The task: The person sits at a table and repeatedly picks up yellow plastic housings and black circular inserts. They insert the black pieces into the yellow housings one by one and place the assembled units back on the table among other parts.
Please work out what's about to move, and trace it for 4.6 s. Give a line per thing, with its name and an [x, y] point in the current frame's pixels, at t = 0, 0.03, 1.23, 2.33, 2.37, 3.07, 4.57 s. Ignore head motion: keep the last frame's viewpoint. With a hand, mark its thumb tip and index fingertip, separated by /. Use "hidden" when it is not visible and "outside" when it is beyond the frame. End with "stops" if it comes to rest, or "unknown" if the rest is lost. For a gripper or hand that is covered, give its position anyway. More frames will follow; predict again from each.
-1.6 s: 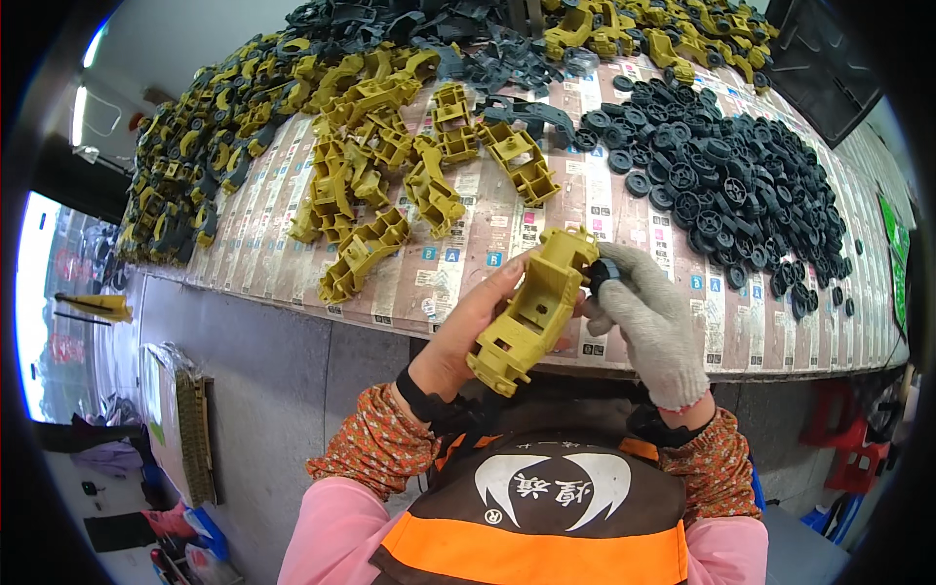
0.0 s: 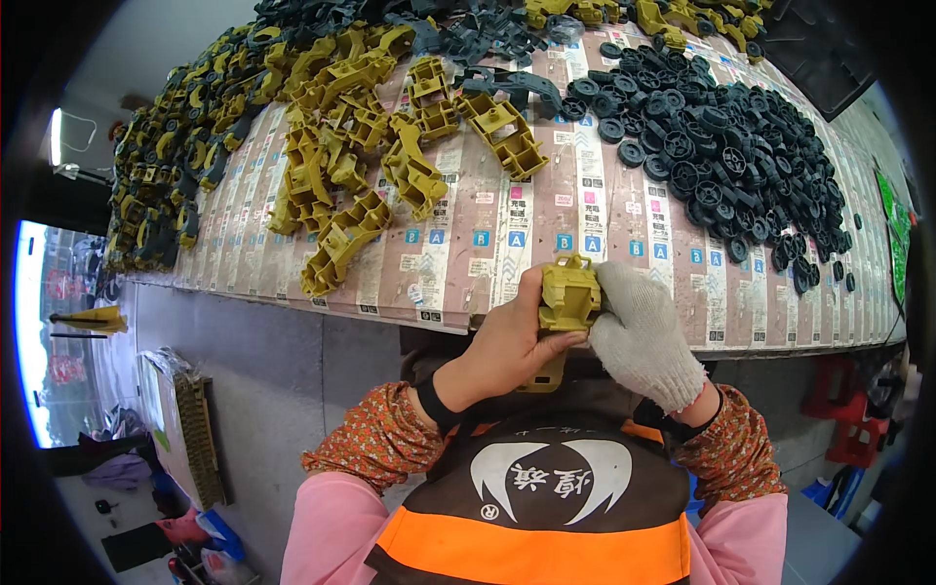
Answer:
yellow plastic housing: [562, 314] [563, 313] [498, 274] [517, 264] [514, 265] [558, 333] [564, 307]
black plastic wheel: hidden hidden [499, 207] [531, 212] [529, 213] hidden hidden
black plastic wheel: hidden hidden [568, 302] [553, 330] [549, 328] [545, 391] [545, 261]
black plastic wheel: hidden hidden hidden hidden hidden [577, 223] [609, 269]
left hand: [579, 335]/[551, 266] [579, 336]/[552, 266] [468, 228]/[492, 218] [519, 242]/[501, 208] [512, 238]/[501, 209] [562, 282]/[578, 261] [581, 321]/[545, 232]
right hand: [601, 312]/[595, 281] [602, 312]/[597, 284] [577, 311]/[565, 276] [644, 220]/[638, 197] [657, 199]/[653, 180] [589, 243]/[589, 206] [609, 302]/[613, 251]

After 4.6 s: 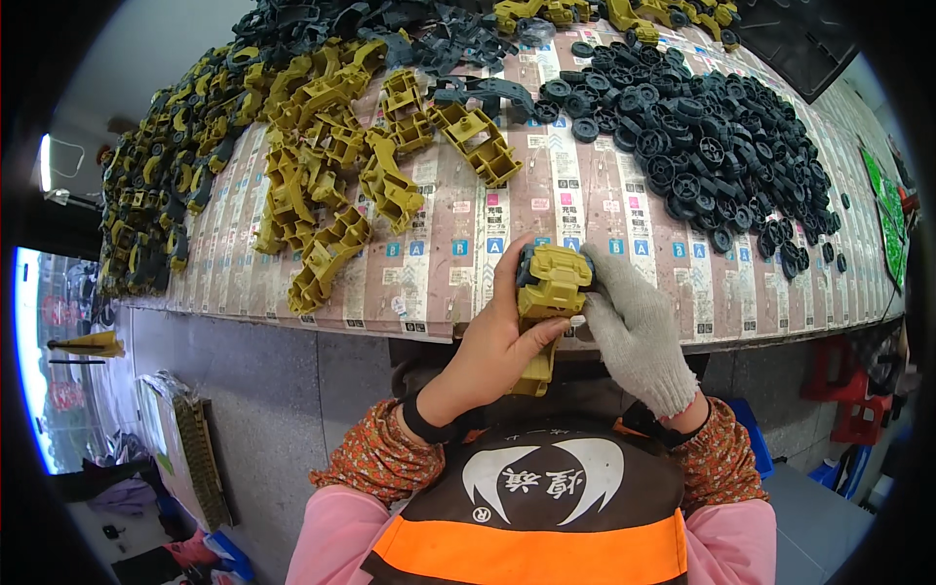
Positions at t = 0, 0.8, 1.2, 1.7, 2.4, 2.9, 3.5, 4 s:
yellow plastic housing: [546, 310] [583, 323] [546, 281] [539, 273] [564, 283] [563, 202] hidden hidden
yellow plastic housing: [477, 142] [477, 142] [477, 142] [477, 142] [477, 142] [477, 142] [477, 142] [481, 122]
black plastic wheel: [524, 266] [577, 264] [504, 217] [493, 221] [523, 251] [523, 149] hidden hidden
black plastic wheel: [588, 269] [622, 276] [562, 209] [549, 204] [586, 224] hidden hidden hidden
black plastic wheel: hidden [724, 236] [650, 287] [592, 317] hidden hidden hidden hidden
left hand: [563, 323]/[522, 237] [610, 311]/[591, 265] [551, 248]/[550, 233] [547, 248]/[539, 230] [587, 303]/[528, 233] [533, 247]/[500, 192] [386, 208]/[377, 177] [504, 131]/[450, 83]
right hand: [590, 302]/[591, 252] [724, 244]/[734, 232] [657, 306]/[648, 269] [608, 329]/[590, 300] [591, 374]/[590, 299] [572, 267]/[572, 252] outside [683, 246]/[674, 208]

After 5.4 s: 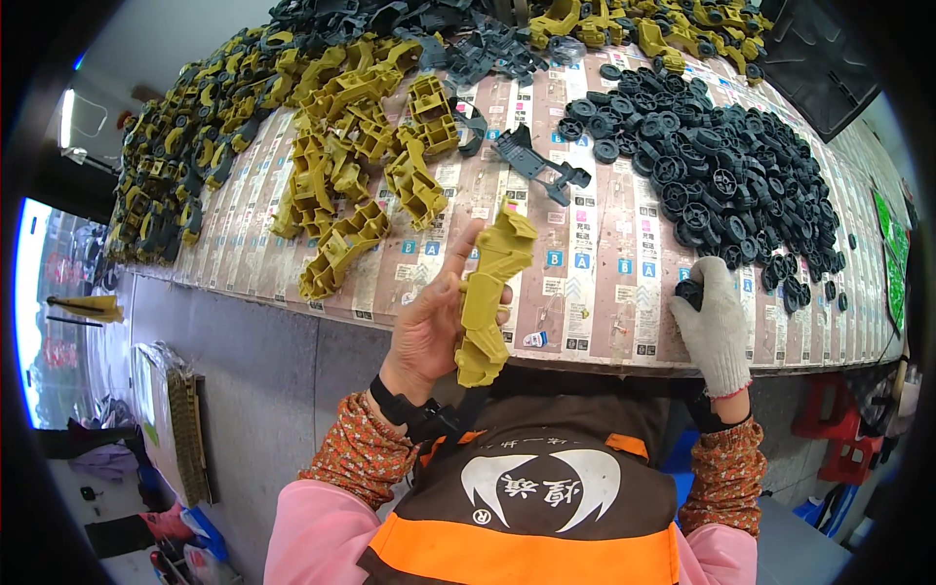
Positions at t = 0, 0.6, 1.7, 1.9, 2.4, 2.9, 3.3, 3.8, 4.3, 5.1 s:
yellow plastic housing: [490, 295] [514, 315] [536, 327] [539, 333] [528, 335] [527, 331] [540, 337] [552, 339] [577, 352] [521, 299]
black plastic wheel: [689, 294] [634, 299] [588, 301] [588, 301] [597, 290] [594, 292] [585, 291] hidden hidden [538, 244]
left hand: [445, 281]/[482, 233] [476, 269]/[511, 254] [513, 281]/[546, 269] [521, 287]/[547, 275] [528, 301]/[553, 287] [525, 294]/[550, 283] [553, 316]/[542, 279] [566, 342]/[542, 277] [588, 366]/[580, 294] [535, 272]/[530, 256]
right hand: [684, 298]/[697, 271] [636, 308]/[637, 294] [593, 316]/[585, 293] [596, 310]/[591, 288] [604, 294]/[601, 276] [599, 298]/[599, 279] [591, 305]/[592, 279] [592, 328]/[587, 299] [627, 341]/[623, 330] [668, 248]/[681, 239]

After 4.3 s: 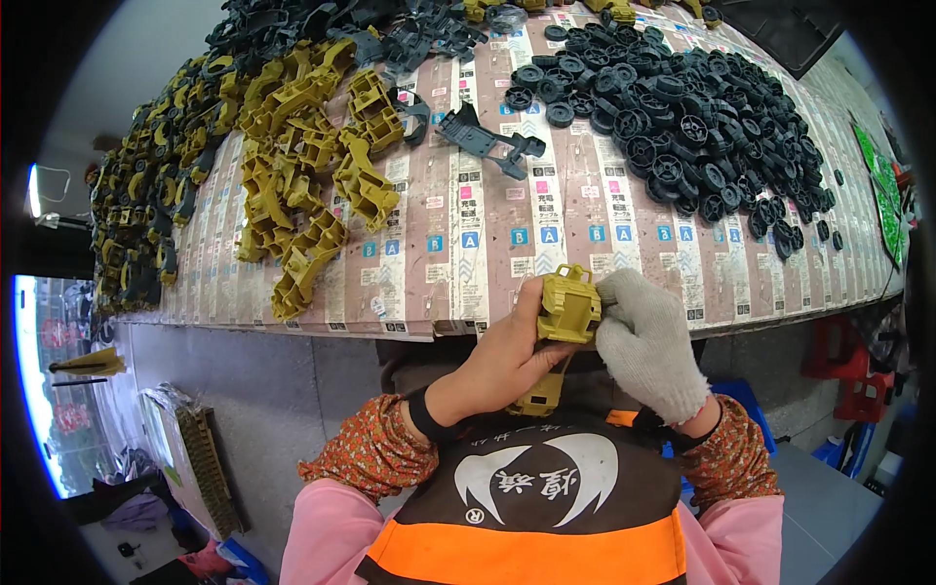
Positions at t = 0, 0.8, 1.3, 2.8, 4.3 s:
yellow plastic housing: [559, 331] [489, 286] [480, 277] [555, 272] [500, 325]
black plastic wheel: hidden [495, 225] [484, 217] [569, 335] hidden
black plastic wheel: hidden [641, 197] [548, 318] [492, 237] [470, 264]
left hand: [572, 344]/[552, 270] [496, 256]/[492, 239] [501, 259]/[469, 230] [496, 284]/[513, 231] [472, 260]/[492, 228]
right hand: [609, 314]/[603, 302] [640, 207]/[653, 196] [557, 338]/[549, 298] [612, 304]/[601, 299] [643, 271]/[644, 240]

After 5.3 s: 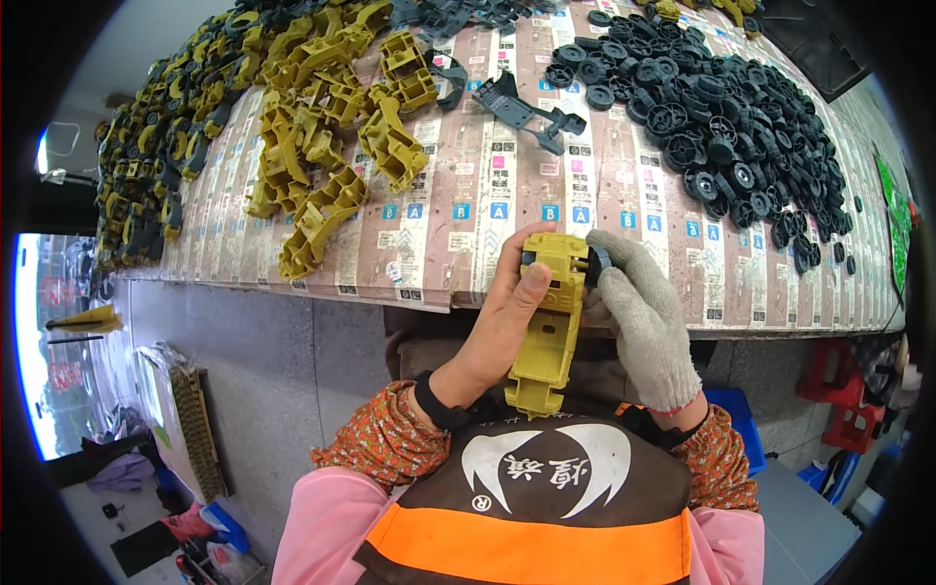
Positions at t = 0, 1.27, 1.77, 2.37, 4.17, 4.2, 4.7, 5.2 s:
yellow plastic housing: [548, 322] [536, 300] [522, 282] [528, 276] [511, 269] [510, 270] [528, 280] [514, 258]
black plastic wheel: [528, 257] [513, 226] [484, 212] [491, 212] [461, 214] [460, 215] [489, 224] [457, 206]
black plastic wheel: [595, 265] [569, 231] [534, 206] [540, 204] [513, 195] [513, 195] [538, 212] [499, 183]
black plastic wheel: hidden hidden [698, 182] hidden [567, 304] [565, 304] [583, 340] [564, 290]
left hand: [537, 262]/[555, 230] [561, 280]/[534, 213] [528, 246]/[505, 203] [464, 214]/[523, 198] [523, 240]/[484, 197] [523, 241]/[482, 197] [544, 252]/[486, 203] [511, 217]/[485, 195]
right hand: [611, 274]/[595, 240] [715, 209]/[716, 186] [711, 198]/[713, 180] [708, 187]/[712, 175] [580, 324]/[573, 300] [580, 326]/[572, 300] [579, 344]/[568, 311] [568, 330]/[569, 280]

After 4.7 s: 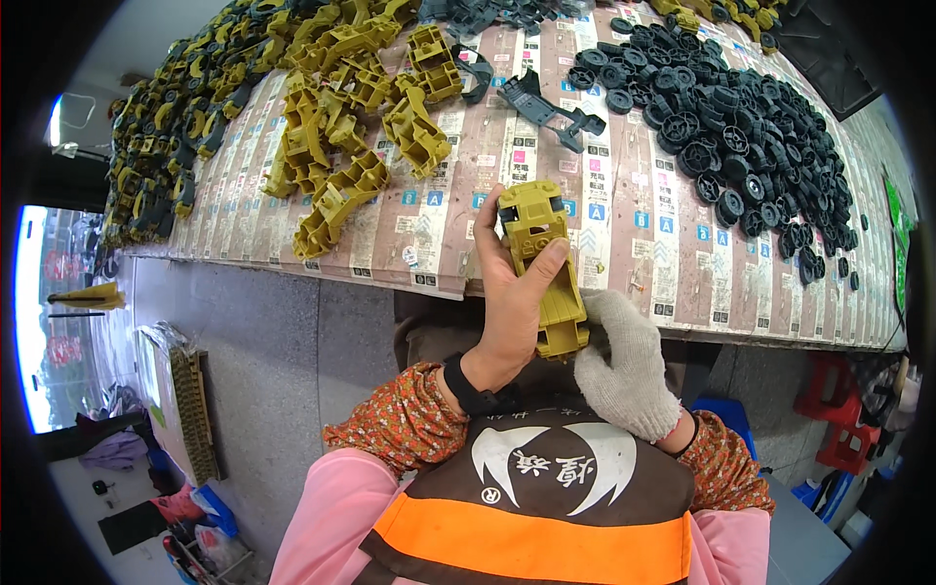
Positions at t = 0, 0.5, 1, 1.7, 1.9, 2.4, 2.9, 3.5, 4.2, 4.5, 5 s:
yellow plastic housing: [544, 271] [531, 248] [525, 238] [565, 145] [609, 36] hidden hidden hidden hidden hidden hidden
yellow plastic housing: [339, 203] [339, 203] [339, 203] [339, 203] [339, 203] [339, 203] [332, 200] [319, 178] [526, 277] [528, 280] [540, 291]
black plastic wheel: hidden hidden hidden [582, 217] [620, 75] hidden hidden hidden hidden hidden hidden
black plastic wheel: [509, 214] [479, 194] [474, 188] [506, 106] [557, 0] hidden hidden hidden hidden hidden hidden
black plastic wheel: [557, 205] [520, 174] [518, 166] hidden hidden hidden hidden hidden hidden hidden hidden
black plastic wheel: [594, 333] [579, 283] [578, 285] hidden hidden hidden hidden hidden hidden hidden hidden
left hand: [561, 243]/[506, 193] [531, 207]/[505, 186] [526, 201]/[473, 172] [477, 206]/[458, 162] [431, 214]/[422, 182] [365, 239]/[358, 219] [349, 203]/[325, 173] [330, 187]/[308, 167] [515, 225]/[543, 221] [528, 244]/[529, 217] [549, 256]/[539, 222]
right hand: [590, 337]/[581, 304] [581, 322]/[583, 273] [573, 321]/[574, 260] [602, 209]/[602, 197] [643, 58]/[637, 77] outside [596, 186]/[575, 153] [720, 228]/[715, 206] [708, 192]/[720, 187] [709, 184]/[717, 184] [664, 257]/[671, 229]

